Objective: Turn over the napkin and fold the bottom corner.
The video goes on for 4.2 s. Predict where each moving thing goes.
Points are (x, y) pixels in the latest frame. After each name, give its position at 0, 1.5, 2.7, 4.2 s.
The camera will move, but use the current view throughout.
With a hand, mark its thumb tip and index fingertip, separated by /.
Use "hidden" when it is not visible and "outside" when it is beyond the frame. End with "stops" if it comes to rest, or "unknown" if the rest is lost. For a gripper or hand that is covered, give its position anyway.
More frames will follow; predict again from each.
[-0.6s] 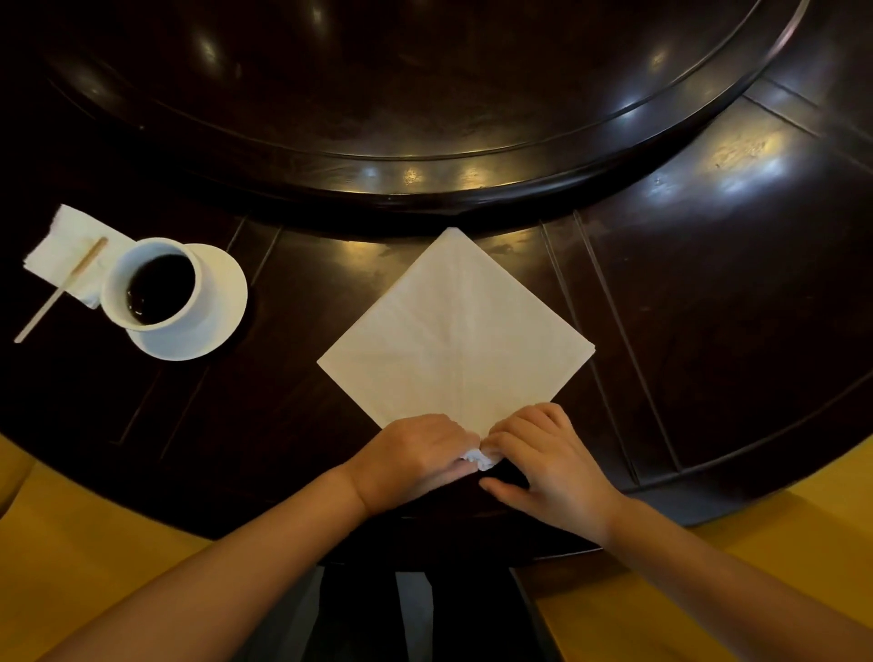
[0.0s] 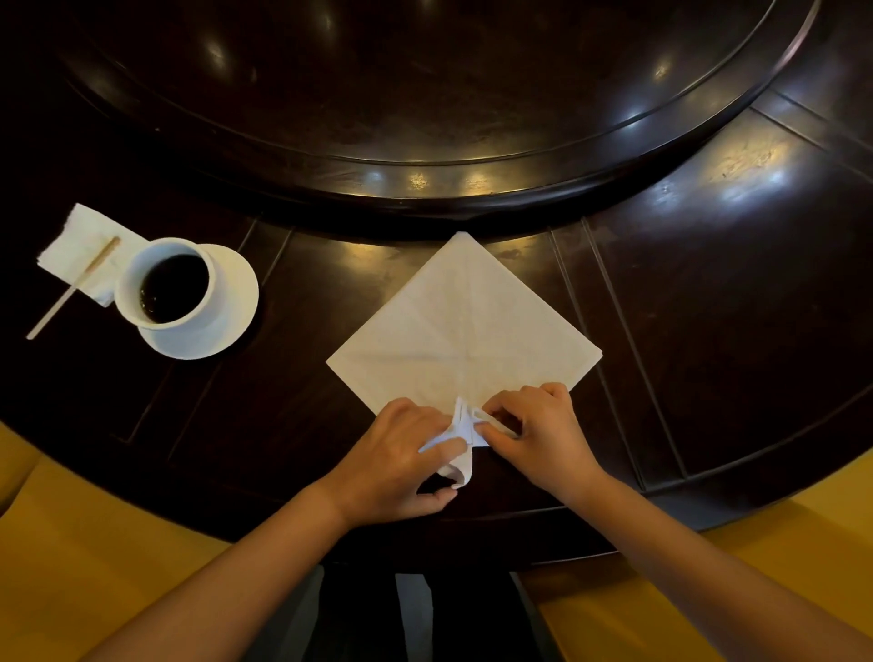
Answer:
white cloth napkin: (464, 348) (462, 313) (463, 349) (463, 373)
left hand: (458, 476)/(465, 433) (423, 277)/(418, 256) (474, 332)/(470, 285) (451, 366)/(434, 305)
right hand: (477, 420)/(483, 422) (499, 275)/(504, 278) (545, 351)/(582, 309) (532, 315)/(538, 279)

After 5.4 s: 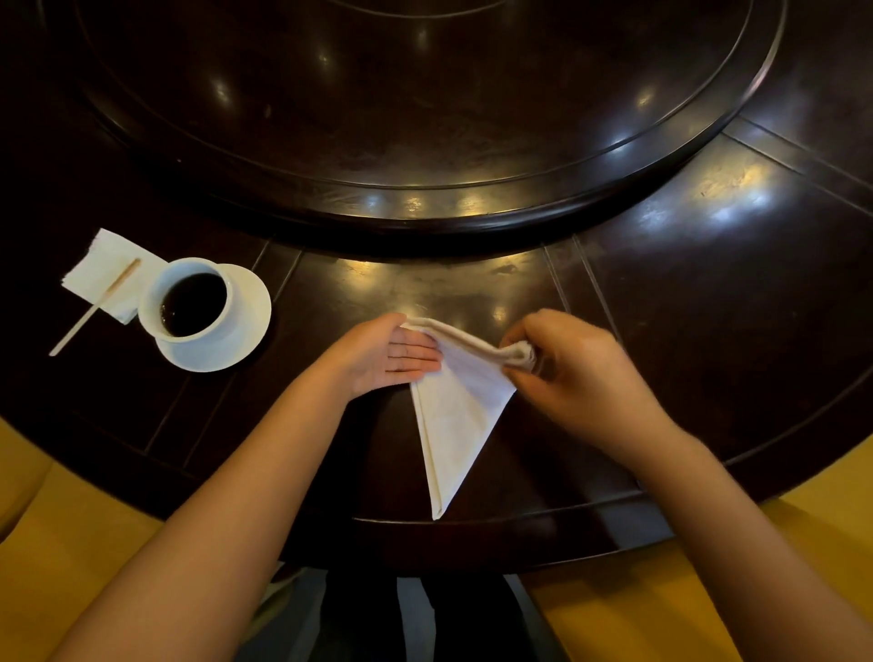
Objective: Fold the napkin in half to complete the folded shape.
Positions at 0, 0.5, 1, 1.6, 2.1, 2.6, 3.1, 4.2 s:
white cloth napkin: (461, 396) (454, 406) (444, 417) (446, 419) (443, 418) (443, 421) (427, 420) (346, 374)
left hand: (406, 317)/(439, 347) (412, 336)/(413, 343) (408, 343)/(409, 352) (405, 354)/(390, 322) (450, 470)/(427, 417) (462, 525)/(449, 451) (454, 501)/(430, 441) (387, 440)/(365, 391)
right hand: (510, 365)/(513, 356) (446, 495)/(448, 484) (436, 504)/(424, 484) (434, 457)/(452, 383) (437, 410)/(413, 367) (434, 404)/(408, 348) (452, 423)/(438, 374) (377, 391)/(350, 356)

